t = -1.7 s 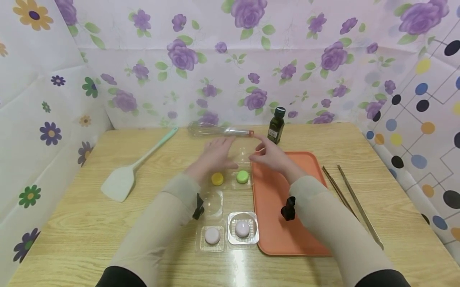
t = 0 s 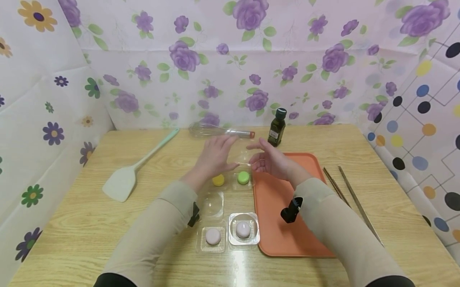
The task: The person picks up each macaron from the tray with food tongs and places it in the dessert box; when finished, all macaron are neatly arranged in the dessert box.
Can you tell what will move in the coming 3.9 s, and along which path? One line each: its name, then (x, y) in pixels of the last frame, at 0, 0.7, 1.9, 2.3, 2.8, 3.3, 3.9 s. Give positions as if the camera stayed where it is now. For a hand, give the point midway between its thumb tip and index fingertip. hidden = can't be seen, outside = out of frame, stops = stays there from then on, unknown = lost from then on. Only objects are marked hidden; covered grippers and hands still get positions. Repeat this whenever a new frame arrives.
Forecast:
clear plastic dome lid: (243, 152) (243, 155) (242, 159) (242, 163) (242, 166) (241, 170) (241, 175)
left hand: (235, 151) (236, 154) (240, 158) (240, 161) (239, 165) (236, 170) (236, 173)
right hand: (250, 143) (248, 148) (249, 157) (247, 161) (246, 165) (244, 170) (242, 175)

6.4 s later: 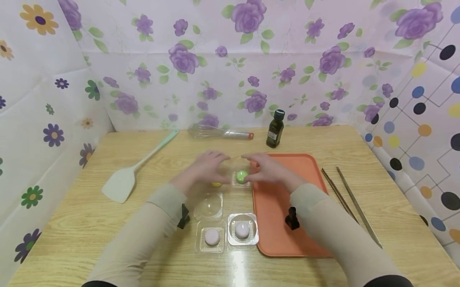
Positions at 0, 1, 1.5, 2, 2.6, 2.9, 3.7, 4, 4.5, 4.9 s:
left hand: (227, 168) (204, 161) (206, 162) (207, 160) (207, 157) (210, 159) (216, 157) (217, 159) (215, 160) (214, 156)
right hand: (240, 166) (222, 158) (218, 161) (218, 160) (222, 159) (227, 156) (228, 158) (228, 159) (226, 158) (224, 156)

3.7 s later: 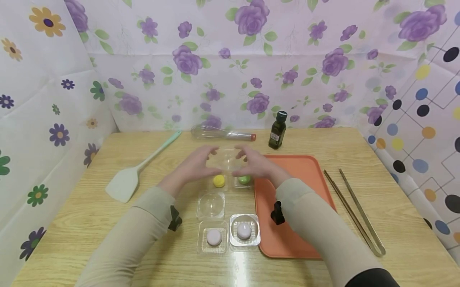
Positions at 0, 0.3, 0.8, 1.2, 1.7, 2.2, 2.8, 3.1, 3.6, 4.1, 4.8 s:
right hand: (231, 159) (230, 160) (229, 159) (227, 157) (226, 146) (227, 146) (227, 147) (228, 149) (227, 155) (226, 160) (222, 166)

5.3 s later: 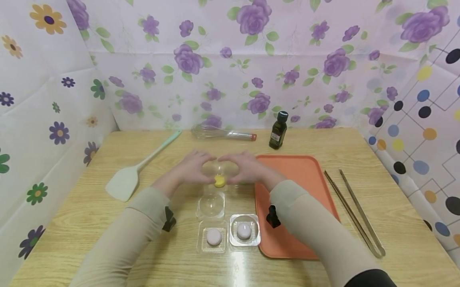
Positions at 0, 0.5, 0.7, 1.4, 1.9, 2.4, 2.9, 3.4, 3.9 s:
clear plastic dome lid: (220, 170) (218, 174) (218, 176) (218, 176) stops
right hand: (220, 170) (217, 174) (218, 175) (218, 177) (218, 178) (218, 176) (220, 176) (223, 172) (225, 181)

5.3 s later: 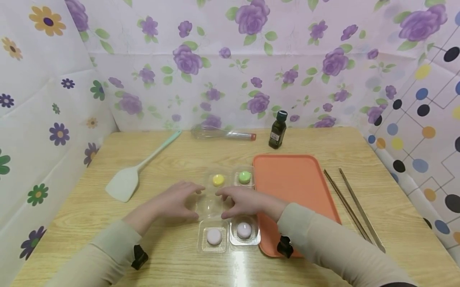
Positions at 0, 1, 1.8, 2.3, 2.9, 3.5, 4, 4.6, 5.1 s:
clear plastic dome lid: (209, 204) (208, 200) (210, 197) (210, 195) (212, 193) (213, 190) (213, 190) (214, 192) (213, 196)
left hand: (200, 201) (202, 195) (205, 191) (207, 190) (206, 189) (204, 187) (204, 188) (206, 193) (208, 193)
right hand: (216, 203) (214, 195) (217, 189) (215, 189) (217, 188) (215, 183) (215, 182) (217, 179) (215, 186)

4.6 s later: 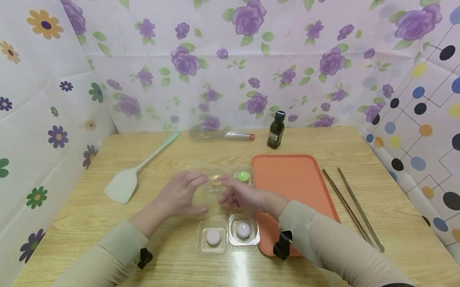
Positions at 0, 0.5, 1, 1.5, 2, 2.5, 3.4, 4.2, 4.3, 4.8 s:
clear plastic dome lid: (213, 193) (212, 197) (213, 200) (213, 206) (213, 212) (212, 222) (211, 232) stops
left hand: (205, 194) (207, 194) (209, 195) (208, 203) (208, 209) (206, 220) (207, 230) stops
right hand: (216, 180) (214, 187) (211, 192) (211, 203) (215, 209) (214, 220) (215, 230) stops

